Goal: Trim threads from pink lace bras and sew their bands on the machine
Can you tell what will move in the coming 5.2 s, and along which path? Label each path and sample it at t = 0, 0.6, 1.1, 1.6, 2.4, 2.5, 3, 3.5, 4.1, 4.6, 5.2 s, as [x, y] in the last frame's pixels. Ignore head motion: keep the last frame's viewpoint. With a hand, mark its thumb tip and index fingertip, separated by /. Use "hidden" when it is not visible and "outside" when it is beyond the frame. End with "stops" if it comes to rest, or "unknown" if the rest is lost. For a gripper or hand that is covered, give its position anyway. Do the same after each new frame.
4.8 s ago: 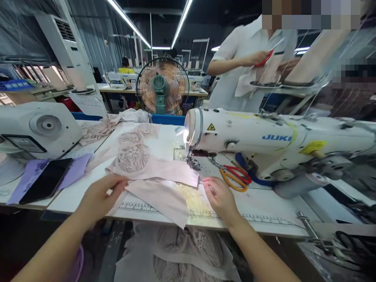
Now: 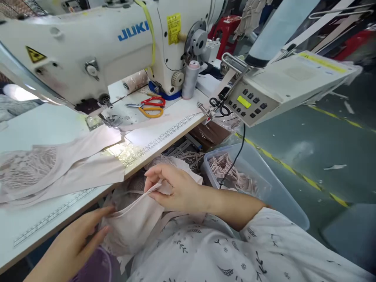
pink lace bra: [134, 222] [141, 222] [141, 224] [140, 225] [140, 224] [140, 225] [137, 214] [142, 217] [135, 220] [121, 240] [114, 246]
left hand: [109, 227]/[115, 209] [134, 196]/[140, 197] [134, 200]/[139, 197] [134, 199]/[140, 198] [134, 200]/[140, 201] [134, 198]/[140, 201] [118, 219]/[120, 219] [120, 230]/[123, 231] [100, 243]/[110, 236] [80, 248]/[87, 239] [97, 243]/[98, 251]
right hand: [151, 195]/[146, 181] [142, 194]/[142, 186] [139, 195]/[139, 190] [138, 199]/[137, 193] [136, 198]/[138, 199] [136, 197]/[139, 199] [178, 178]/[174, 178] [184, 179]/[180, 180] [179, 182]/[174, 184] outside [152, 176]/[158, 176]

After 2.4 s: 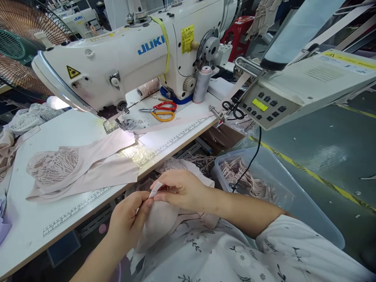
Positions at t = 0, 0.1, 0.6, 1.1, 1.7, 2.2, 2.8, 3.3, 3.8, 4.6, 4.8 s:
pink lace bra: [156, 222] [157, 223] [152, 213] [157, 216] [151, 218] [138, 237] [132, 242] [145, 225] [151, 219] [142, 228] [139, 234]
left hand: [149, 199]/[155, 200] [150, 197]/[155, 201] [133, 216]/[136, 217] [136, 228]/[138, 229] [119, 238]/[127, 232] [101, 241]/[107, 233] [116, 238]/[116, 245] [137, 214]/[134, 224] [146, 205]/[143, 211] [122, 235]/[127, 232] [111, 243]/[120, 243]
right hand: [153, 197]/[154, 198] [153, 196]/[155, 198] [193, 180]/[189, 180] [198, 181]/[195, 182] [193, 184]/[188, 185] outside [167, 177]/[172, 177] [180, 172]/[186, 171] [184, 164]/[189, 162] [157, 216]/[151, 217] [158, 216]/[154, 218]

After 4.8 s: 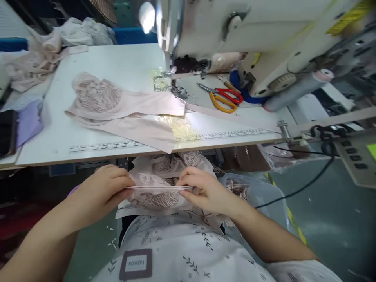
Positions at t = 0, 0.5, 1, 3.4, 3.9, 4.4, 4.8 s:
pink lace bra: [157, 196] [153, 205] [151, 206] [114, 206] [185, 191] [175, 194] [159, 198]
scissors with red and yellow handles: [222, 96] [222, 96] [222, 96] [243, 124] [176, 155] [187, 164] [188, 172]
left hand: [131, 189]/[135, 193] [123, 192]/[133, 195] [123, 186]/[124, 202] [123, 171]/[117, 179] unknown
right hand: [182, 192]/[176, 191] [183, 197]/[178, 201] [182, 191]/[182, 190] [222, 127]/[225, 129] [168, 171]/[180, 162] [172, 173]/[183, 166] [167, 173]/[177, 167]

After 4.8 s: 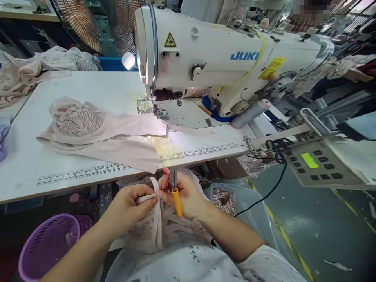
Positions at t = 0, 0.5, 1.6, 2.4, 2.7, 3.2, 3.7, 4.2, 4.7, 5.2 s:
pink lace bra: [147, 227] [148, 224] [143, 227] [139, 226] [139, 226] [141, 225] [150, 218] [151, 219] [149, 229] [109, 228]
scissors with red and yellow handles: [175, 193] [175, 188] [182, 206] [180, 207] [180, 206] [179, 202] [175, 193] [173, 190] [165, 213] [145, 233]
left hand: [158, 199]/[151, 208] [159, 198]/[151, 206] [156, 193]/[149, 199] [155, 192]/[144, 197] [155, 191]/[144, 196] [156, 192]/[146, 197] [150, 188]/[146, 195] [139, 189]/[136, 187] [141, 197]/[139, 202] [88, 207]/[85, 214]
right hand: [153, 198]/[164, 190] [153, 199]/[164, 188] [172, 226]/[186, 205] [170, 222]/[185, 207] [169, 218]/[186, 207] [167, 210]/[185, 207] [148, 205]/[157, 193] [142, 202]/[155, 195] [141, 208]/[155, 205] [153, 218]/[148, 217]

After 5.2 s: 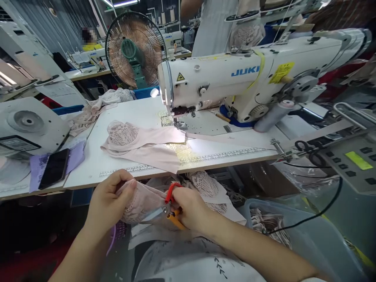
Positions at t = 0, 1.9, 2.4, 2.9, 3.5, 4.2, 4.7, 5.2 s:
pink lace bra: [144, 204] [134, 240] [163, 206] [170, 204] [172, 206] [173, 212] [169, 214] [172, 208]
scissors with red and yellow handles: [168, 210] [213, 235] [211, 198] [211, 194] [214, 197] [216, 201] [211, 199] [209, 193]
right hand: [176, 210]/[171, 207] [214, 233]/[219, 235] [210, 201]/[217, 202] [210, 195]/[216, 196] [210, 197]/[218, 198] [207, 202]/[214, 205] [204, 206]/[212, 202] [205, 197]/[214, 198]

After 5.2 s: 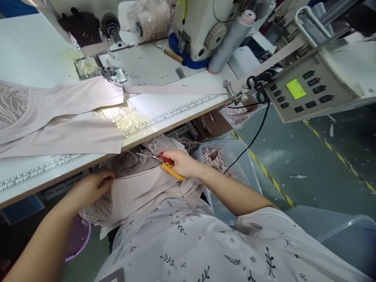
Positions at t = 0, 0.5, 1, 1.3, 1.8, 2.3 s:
pink lace bra: [126, 196] [142, 189] [149, 186] [151, 185] [140, 189] [136, 192]
scissors with red and yellow handles: [164, 163] [169, 154] [171, 154] [173, 154] [180, 181] [174, 182]
left hand: [117, 179]/[119, 178] [159, 169]/[158, 166] [160, 168]/[155, 169] [158, 167]/[155, 167] [150, 168]/[145, 170] [149, 168]/[143, 170]
right hand: [161, 169]/[170, 166] [161, 166]/[164, 163] [162, 165]/[169, 158] [162, 165]/[169, 157] [169, 197]/[180, 184] [162, 197]/[178, 186]

